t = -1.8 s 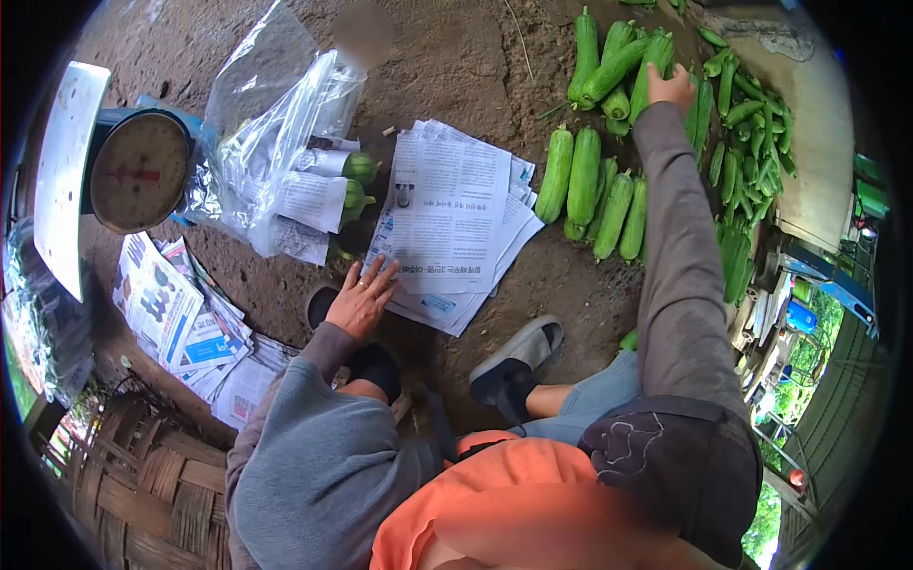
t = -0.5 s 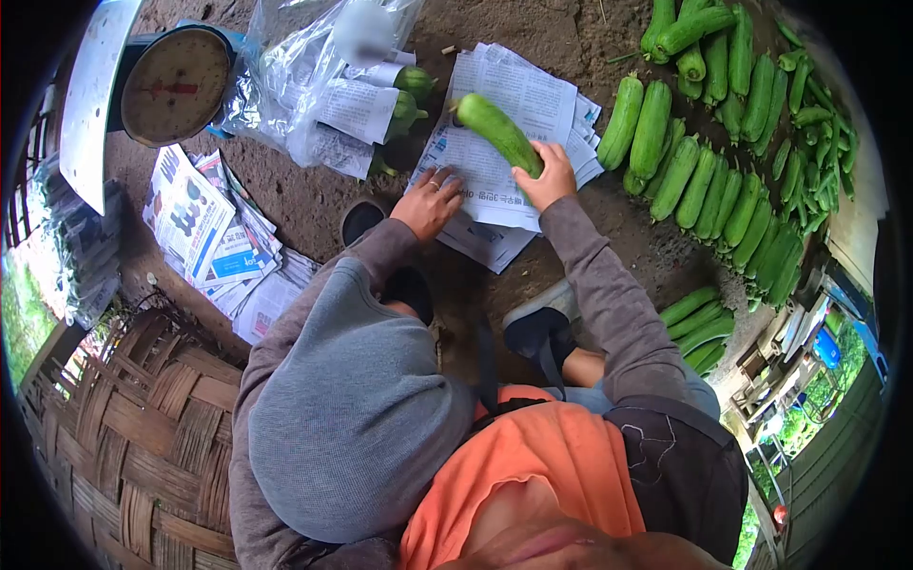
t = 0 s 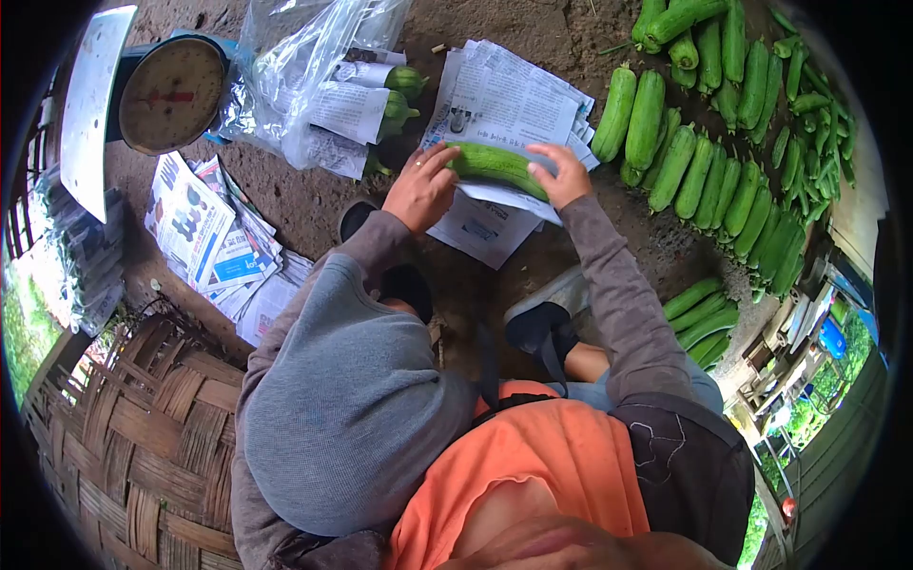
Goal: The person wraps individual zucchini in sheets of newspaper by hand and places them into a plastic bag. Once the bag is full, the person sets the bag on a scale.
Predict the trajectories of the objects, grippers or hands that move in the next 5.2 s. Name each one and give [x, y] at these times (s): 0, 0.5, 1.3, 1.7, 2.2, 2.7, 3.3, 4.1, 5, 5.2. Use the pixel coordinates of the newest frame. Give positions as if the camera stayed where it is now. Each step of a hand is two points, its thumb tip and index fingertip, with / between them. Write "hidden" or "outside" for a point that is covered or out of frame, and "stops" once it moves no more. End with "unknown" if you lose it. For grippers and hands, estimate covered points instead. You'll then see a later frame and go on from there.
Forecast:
green zucchini: [496, 167] [501, 141] [439, 107] [383, 63] [367, 32] [367, 32] [367, 32] hidden hidden hidden
green zucchini: [685, 17] [685, 17] [685, 17] [685, 17] [685, 17] [682, 2] [473, 164] [506, 177] [455, 183] [448, 148]
newspaper sheet: [506, 142] [505, 130] [446, 111] [395, 66] [387, 36] [387, 36] [387, 36] [387, 36] hidden hidden
newspaper sheet: hidden hidden [495, 171] [495, 171] [495, 171] [495, 171] [496, 142] [494, 163] [474, 181] [468, 144]
clear plastic bag: [302, 74] [302, 74] [302, 74] [296, 48] [303, 66] stops
left hand: [450, 184]/[452, 175] [442, 165]/[431, 156] [461, 104]/[453, 87] [301, 65]/[306, 15] [402, 153]/[430, 124] [438, 217]/[461, 186] [444, 208]/[456, 192] [457, 188]/[457, 183] [471, 176]/[477, 164] [460, 129]/[458, 117]
right hand: [529, 172]/[530, 155] [498, 169]/[496, 138] [465, 163]/[482, 106] [423, 94]/[416, 50] [504, 3]/outside [687, 16]/outside [492, 192]/[497, 167] [511, 214]/[519, 208] [478, 189]/[482, 171] [496, 158]/[506, 137]

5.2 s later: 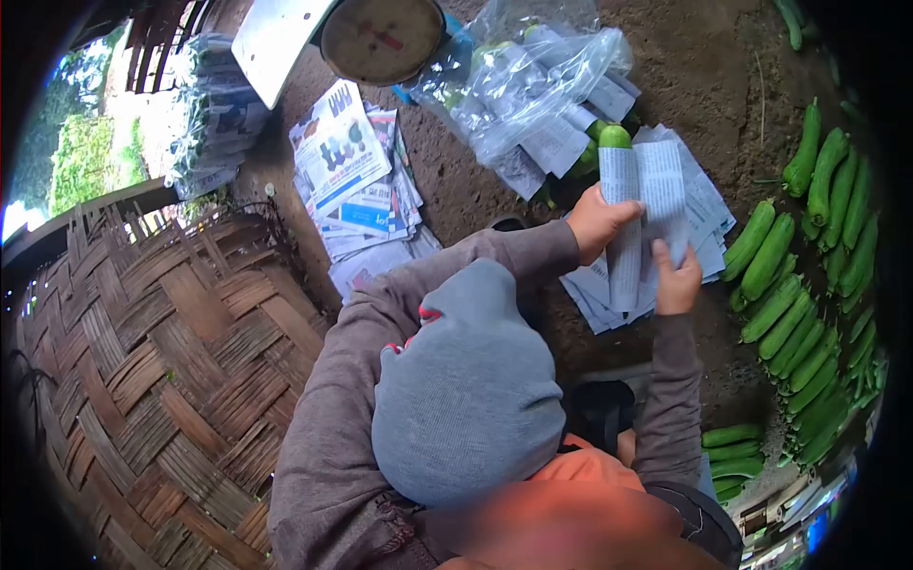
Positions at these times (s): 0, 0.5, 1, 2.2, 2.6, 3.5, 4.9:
green zucchini: [621, 214] [622, 139] [596, 72] hidden hidden hidden hidden
green zucchini: [827, 174] [827, 174] [835, 177] [619, 218] [638, 232] [647, 235] [635, 230]
newspaper sheet: [632, 217] [625, 146] [610, 86] hidden hidden hidden hidden
newspaper sheet: hidden [632, 243] [632, 243] [642, 232] [654, 220] stops
clear plastic bag: [521, 78] [541, 46] [536, 97] stops
left hand: [640, 204]/[639, 192] [548, 80]/[570, 33] [578, 243]/[613, 227] [571, 269]/[596, 258] [600, 253]/[602, 245] [624, 220]/[621, 218] [617, 224]/[607, 230]
right hand: [653, 240]/[666, 226] [642, 186]/[652, 147] [792, 150]/[814, 151] [613, 236]/[615, 201] [635, 287]/[641, 274] [640, 264]/[650, 250] [635, 252]/[645, 230]

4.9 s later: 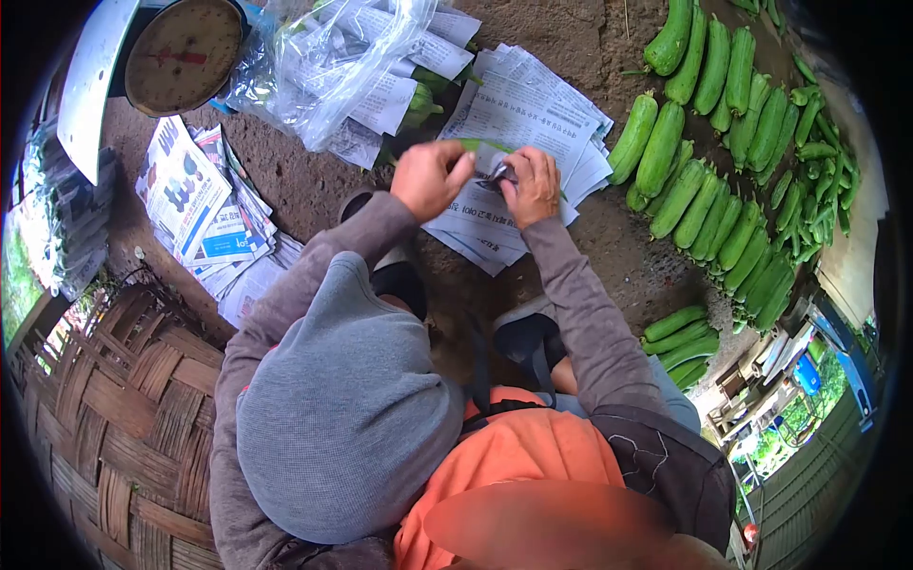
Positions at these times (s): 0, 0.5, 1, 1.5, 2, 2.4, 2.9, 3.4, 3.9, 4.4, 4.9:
green zucchini: [496, 162] [486, 195] [489, 134] [518, 89] outside outside outside hidden hidden hidden hidden
curved green zucchini: [671, 37] [671, 37] [671, 37] [671, 37] [671, 37] [671, 37] [675, 31] [724, 133] [516, 173] stops
newspaper sheet: [511, 150] [488, 213] [492, 153] [528, 99] outside [464, 3] [464, 3] hidden hidden hidden hidden
clear plastic bag: [335, 64] [335, 64] [335, 64] [337, 35] [337, 30] [340, 52] stops
left hand: [471, 164]/[464, 172] [488, 190]/[496, 179] [504, 136]/[487, 111] [391, 29]/outside [411, 64]/[442, 24] [443, 210]/[474, 190] [444, 220]/[472, 198] [450, 223]/[481, 194] [443, 220]/[468, 195] [441, 212]/[458, 197] [443, 216]/[461, 202]
right hand: [505, 184]/[508, 159] [488, 201]/[492, 178] [505, 183]/[522, 147] [542, 125]/[545, 70] outside [631, 8]/outside [665, 44]/[685, 58] [757, 171]/[745, 138] [491, 182]/[480, 139] [501, 248]/[505, 232] [505, 244]/[515, 241]

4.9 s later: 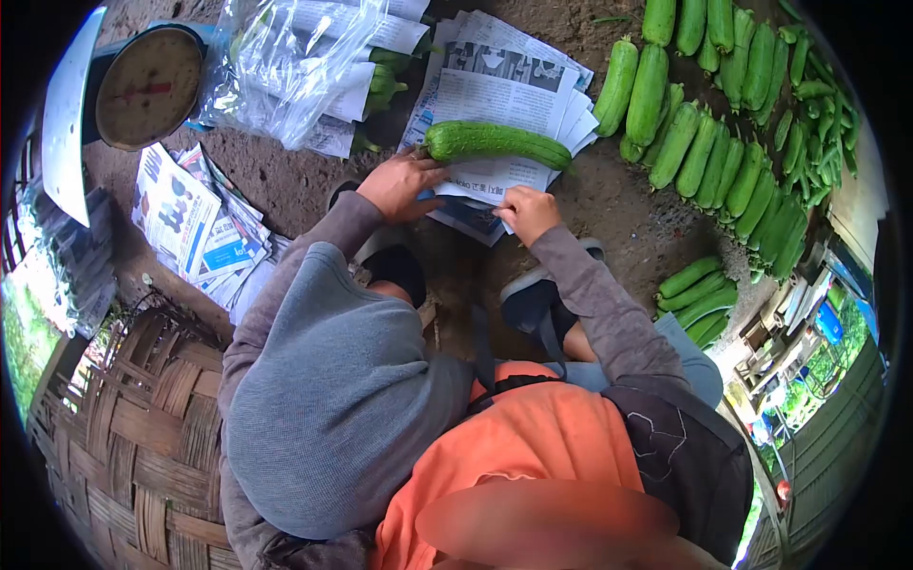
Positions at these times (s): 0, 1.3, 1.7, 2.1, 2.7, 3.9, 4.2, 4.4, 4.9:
curved green zucchini: [496, 141] [489, 151] [486, 150] [487, 151] [465, 132] [517, 61] outside outside outside
long green zucchini: [659, 19] [659, 19] [659, 19] [659, 19] [659, 19] [659, 19] [659, 19] [659, 19] outside
newspaper sheet: [492, 121] [504, 124] [500, 122] [500, 118] [470, 137] [518, 64] [422, 0] outside outside
clear plastic bag: [285, 64] [285, 64] [285, 64] [285, 64] [285, 64] [285, 34] [281, 28] [293, 25] [293, 41]
left hand: [426, 192]/[443, 175] [445, 175]/[443, 168] [452, 173]/[452, 160] [463, 126]/[461, 121] [470, 136]/[475, 140] [348, 40]/outside [336, 13]/outside [354, 28]/outside [423, 208]/[452, 178]
right hand: [495, 212]/[506, 208] [524, 200]/[524, 187] [521, 199]/[532, 193] [498, 183]/[512, 180] [473, 159]/[487, 131] [524, 81]/[528, 36] [414, 7]/outside outside [654, 11]/[684, 25]

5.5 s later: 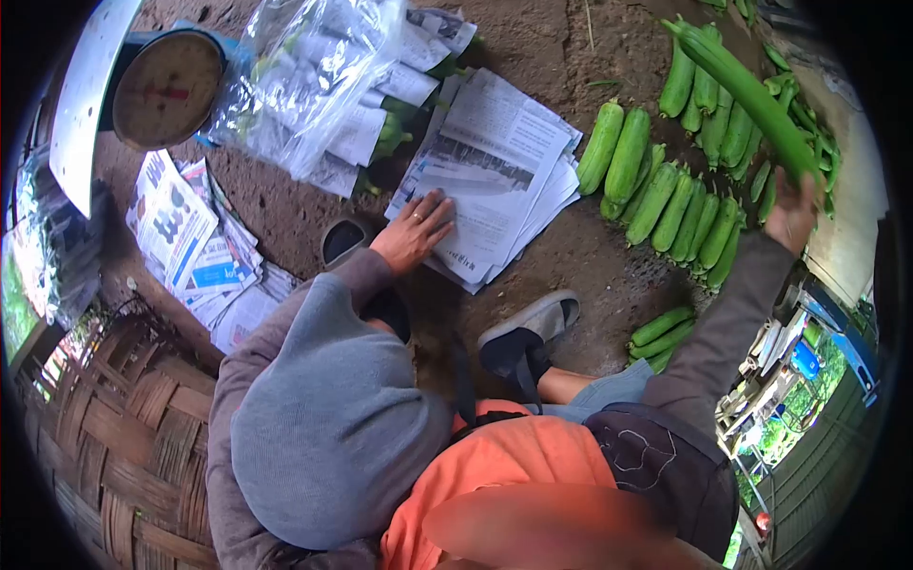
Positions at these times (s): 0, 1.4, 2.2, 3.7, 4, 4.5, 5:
long green zucchini: [749, 97] [484, 186] [442, 216] [318, 134] [332, 117] stops
newspaper sheet: [485, 178] [491, 173] [450, 215] [338, 132] [347, 126] stops
clear plastic bag: [307, 85] [307, 85] [307, 85] [305, 81] [313, 67] stops
left hand: [425, 250]/[449, 221] [437, 205]/[429, 202] [451, 201]/[455, 191] [295, 189]/[282, 177] [343, 222]/[329, 193] [411, 251]/[442, 213] [423, 240]/[444, 209]
right hand: [801, 173]/[806, 157] [469, 209]/[473, 178] [488, 208]/[494, 195] [304, 185]/[303, 164] [407, 131]/[407, 107] [701, 89]/[717, 105] [697, 87]/[697, 102]

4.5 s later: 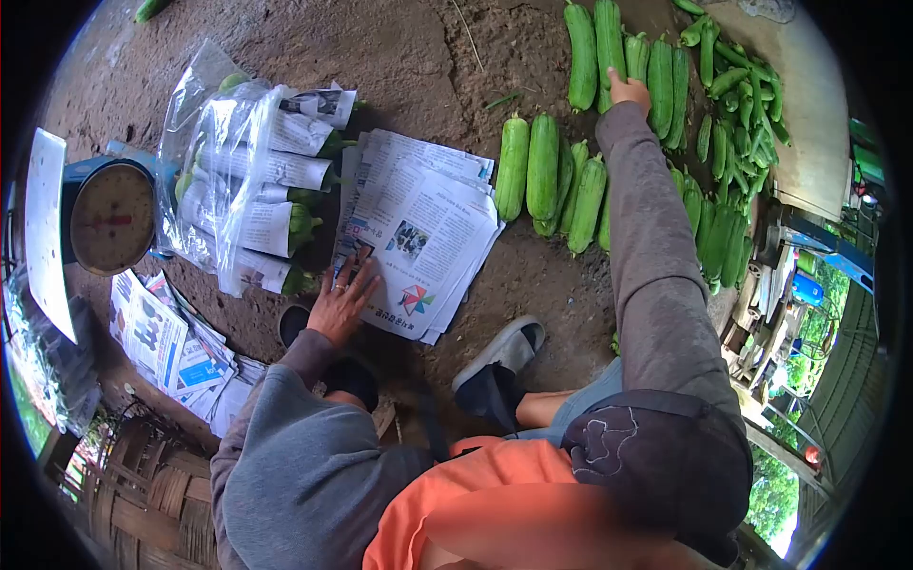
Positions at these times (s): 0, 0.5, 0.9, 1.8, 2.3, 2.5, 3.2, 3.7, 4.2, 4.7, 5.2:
green zucchini: [609, 43] [609, 41] [643, 75] [412, 269] [396, 250] [387, 263] [365, 213] [252, 164] [269, 161] hidden hidden
long green zucchini: [581, 56] [581, 56] [581, 56] [581, 56] [581, 56] [581, 56] [581, 56] [581, 56] [583, 51] [629, 58] [428, 243]
newspaper sheet: [417, 249] [415, 254] [411, 244] [412, 239] [407, 226] [395, 264] [374, 213] [263, 168] [293, 166] hidden hidden
clear plastic bag: [221, 168] [221, 168] [221, 168] [221, 168] [221, 168] [221, 168] [212, 184] [214, 155] [218, 187] stops
left hand: [359, 320]/[376, 279] [365, 309]/[377, 275] [363, 314]/[376, 281] [371, 281]/[372, 273] [386, 280]/[390, 277] [385, 270]/[393, 264] [262, 232]/[230, 186] [258, 234]/[244, 195] [360, 324]/[381, 295] stops
right hand: [608, 68]/[632, 79] [604, 68]/[610, 83] [699, 123]/[694, 105] [402, 343]/[396, 330] [400, 272]/[394, 247] [392, 284]/[393, 253] [367, 258]/[365, 202] [263, 189]/[267, 159] [570, 85]/[609, 94] [689, 94]/[697, 94] [403, 254]/[399, 206]

